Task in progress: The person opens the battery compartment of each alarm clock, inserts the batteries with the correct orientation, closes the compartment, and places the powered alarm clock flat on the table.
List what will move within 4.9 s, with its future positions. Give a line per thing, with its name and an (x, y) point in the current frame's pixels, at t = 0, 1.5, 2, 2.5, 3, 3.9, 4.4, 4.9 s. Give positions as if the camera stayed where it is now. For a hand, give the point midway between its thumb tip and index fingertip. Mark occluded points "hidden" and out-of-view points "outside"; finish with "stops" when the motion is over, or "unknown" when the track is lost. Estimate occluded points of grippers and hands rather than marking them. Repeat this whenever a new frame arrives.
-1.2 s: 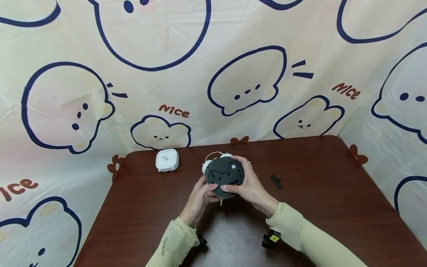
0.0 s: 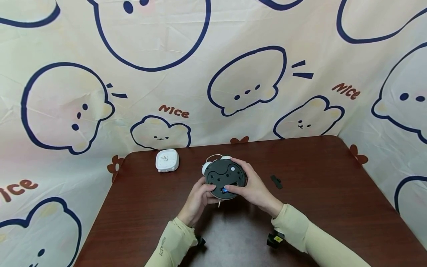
dark battery cover: (276, 182) (276, 182) (276, 182) (274, 178) (274, 179) (273, 179) (269, 171) (264, 174)
right hand: (224, 173) (268, 164) (267, 175) (269, 178) (270, 179) (269, 180) (264, 170) (259, 175)

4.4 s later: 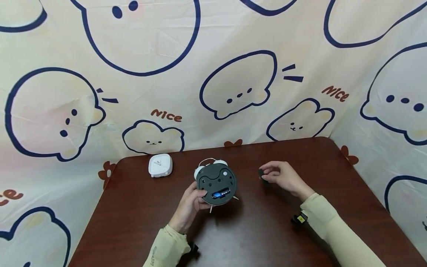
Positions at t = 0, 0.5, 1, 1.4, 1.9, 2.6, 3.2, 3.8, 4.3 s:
dark battery cover: (262, 174) (256, 177) (254, 176) (255, 180) (254, 178) (237, 191) (227, 195) stops
right hand: (257, 173) (253, 177) (250, 177) (249, 179) (249, 178) (237, 194) (226, 201) stops

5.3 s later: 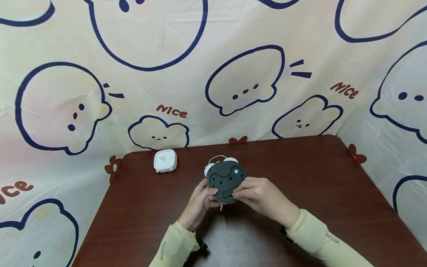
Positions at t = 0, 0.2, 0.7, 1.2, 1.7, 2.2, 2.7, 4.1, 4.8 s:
dark battery cover: (229, 193) (228, 192) (228, 190) (228, 190) (229, 190) (228, 190) (227, 189) (240, 186) (241, 188)
right hand: (230, 199) (230, 200) (232, 196) (231, 195) (231, 195) (231, 194) (227, 191) (233, 174) (230, 178)

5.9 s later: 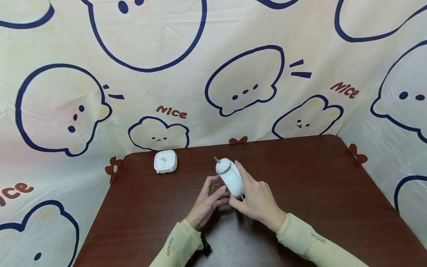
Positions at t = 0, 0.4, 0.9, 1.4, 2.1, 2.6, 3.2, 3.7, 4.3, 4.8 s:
white twin-bell alarm clock: (230, 178) (237, 176) (236, 179) (232, 178) (232, 182) (230, 180) (218, 169) (206, 164) (207, 167) (207, 168)
left hand: (220, 181) (220, 180) (221, 183) (216, 181) (214, 182) (212, 177) (201, 167) (192, 162) stops
right hand: (230, 179) (239, 173) (240, 172) (238, 172) (241, 179) (239, 175) (225, 165) (212, 161) (209, 165) (209, 167)

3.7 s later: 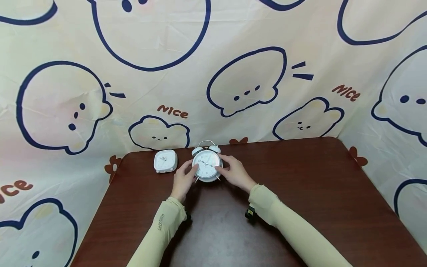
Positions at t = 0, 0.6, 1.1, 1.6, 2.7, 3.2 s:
white twin-bell alarm clock: (207, 165) (207, 167) (207, 168) (205, 168) (199, 163) (198, 162)
right hand: (212, 161) (210, 165) (209, 167) (208, 166) (202, 160) (200, 159)

